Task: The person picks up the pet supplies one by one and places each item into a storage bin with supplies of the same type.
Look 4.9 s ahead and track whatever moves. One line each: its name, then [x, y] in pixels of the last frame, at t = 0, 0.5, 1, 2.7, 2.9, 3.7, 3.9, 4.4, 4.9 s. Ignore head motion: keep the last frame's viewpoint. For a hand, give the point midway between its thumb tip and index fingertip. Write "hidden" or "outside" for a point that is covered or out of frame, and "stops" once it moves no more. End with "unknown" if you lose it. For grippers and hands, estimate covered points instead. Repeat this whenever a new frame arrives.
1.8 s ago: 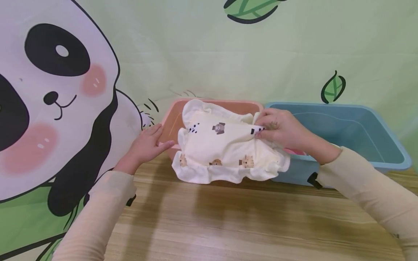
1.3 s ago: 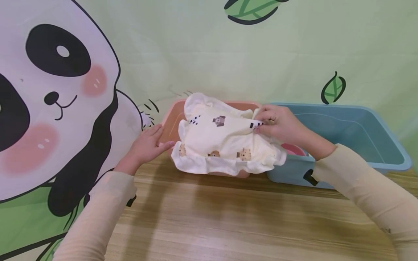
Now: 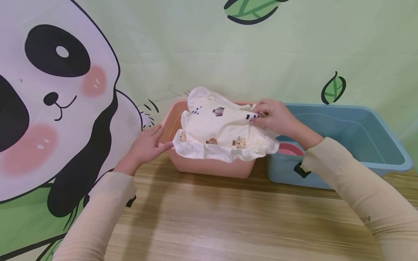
cream ruffled pet pillow with animal print: [222, 128] [220, 125] [218, 124] [215, 122] [215, 121] [213, 122] stops
right hand: [245, 121] [242, 118] [239, 117] [231, 112] [229, 111] [226, 113] stops

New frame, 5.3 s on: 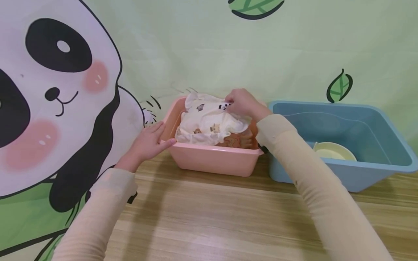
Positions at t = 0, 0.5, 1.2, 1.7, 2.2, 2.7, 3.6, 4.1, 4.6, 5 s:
cream ruffled pet pillow with animal print: [210, 121] [208, 124] [212, 129] [211, 129] [211, 130] [213, 131] [216, 132] [217, 133] stops
right hand: [222, 111] [218, 113] [217, 114] [217, 114] [215, 116] [218, 119] [222, 121] [225, 122] stops

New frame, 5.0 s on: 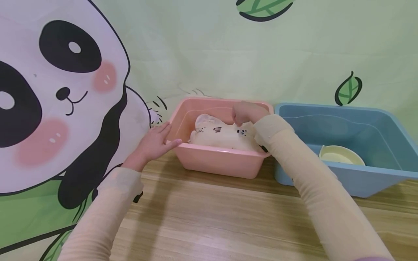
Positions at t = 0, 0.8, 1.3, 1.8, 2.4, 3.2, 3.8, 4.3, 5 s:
right hand: [234, 124] [234, 124] [233, 126] [235, 127] [236, 130] [238, 131] [239, 133] [244, 135] [252, 134]

